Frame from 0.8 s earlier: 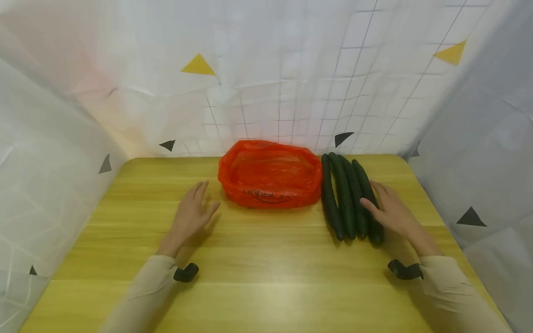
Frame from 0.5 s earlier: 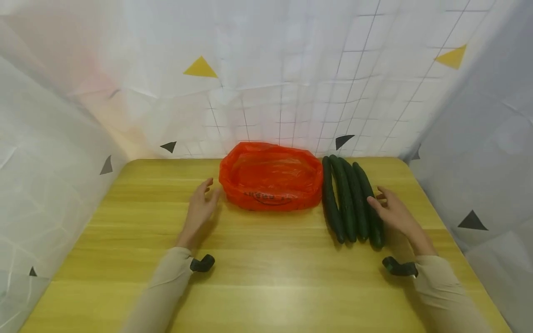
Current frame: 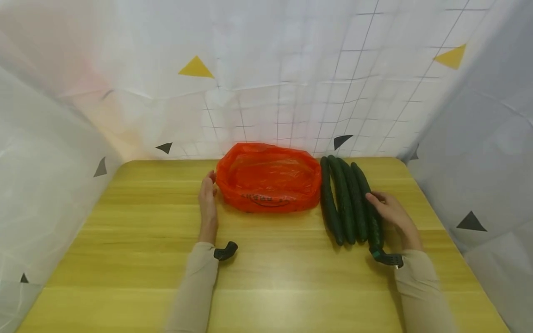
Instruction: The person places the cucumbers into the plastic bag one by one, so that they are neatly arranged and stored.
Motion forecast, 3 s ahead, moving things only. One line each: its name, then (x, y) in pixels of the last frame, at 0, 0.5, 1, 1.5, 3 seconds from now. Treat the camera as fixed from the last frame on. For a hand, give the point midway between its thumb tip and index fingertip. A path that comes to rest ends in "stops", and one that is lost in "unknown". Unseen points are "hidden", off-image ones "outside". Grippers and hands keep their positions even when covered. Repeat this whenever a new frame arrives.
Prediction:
dark green cucumber: (370, 203) (369, 203) (373, 200) (383, 184) (371, 124)
right hand: (375, 193) (373, 195) (380, 193) (394, 178) (365, 135)

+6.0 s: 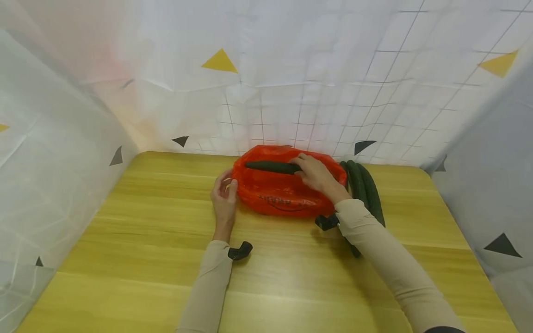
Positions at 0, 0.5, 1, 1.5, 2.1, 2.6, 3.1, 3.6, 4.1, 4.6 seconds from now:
right hand: (297, 169) (296, 168) (295, 167) (295, 169) (301, 169) (310, 167) (332, 169) (361, 175) (388, 187) (385, 195)

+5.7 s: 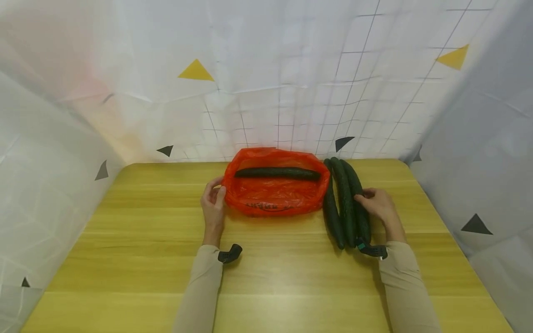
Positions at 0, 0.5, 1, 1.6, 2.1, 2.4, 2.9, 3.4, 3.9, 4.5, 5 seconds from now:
dark green cucumber: (360, 201) (362, 201) (365, 194) (369, 185) (372, 174) (373, 166) (371, 153) (370, 143) (355, 138) (349, 131) (341, 130)
right hand: (365, 193) (369, 192) (373, 187) (379, 178) (382, 170) (381, 166) (379, 158) (377, 152) (366, 150) (367, 144) (355, 140)

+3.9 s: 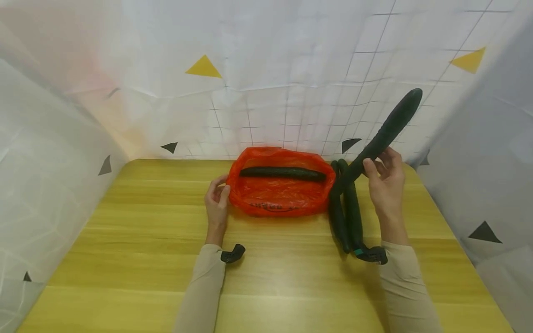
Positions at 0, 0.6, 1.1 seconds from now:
dark green cucumber: (379, 143) (378, 138) (367, 135)
right hand: (376, 152) (377, 147) (365, 143)

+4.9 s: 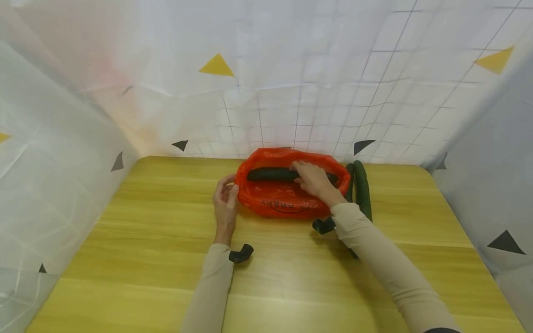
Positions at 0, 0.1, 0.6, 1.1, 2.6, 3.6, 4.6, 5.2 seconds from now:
dark green cucumber: (364, 199) (364, 199) (364, 199) (364, 199) (364, 199) (364, 199) (364, 199) (391, 225)
right hand: (297, 176) (297, 176) (298, 179) (299, 179) (326, 174) (369, 180) (374, 195) (373, 200)

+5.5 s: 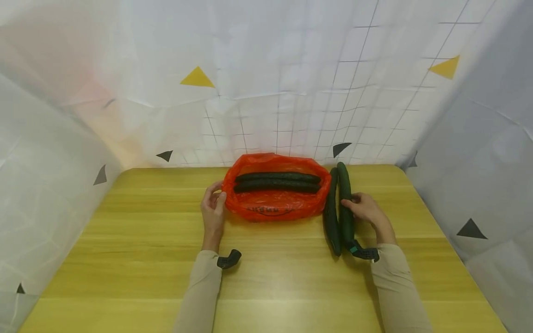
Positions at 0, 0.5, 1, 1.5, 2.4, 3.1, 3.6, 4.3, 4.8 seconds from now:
dark green cucumber: (346, 206) (347, 203) (348, 197) (353, 187) (358, 163) (369, 149) (375, 144) (335, 151) (321, 160)
right hand: (352, 198) (353, 197) (358, 190) (366, 179) (372, 161) (381, 154) (380, 152) (352, 157) (339, 162)

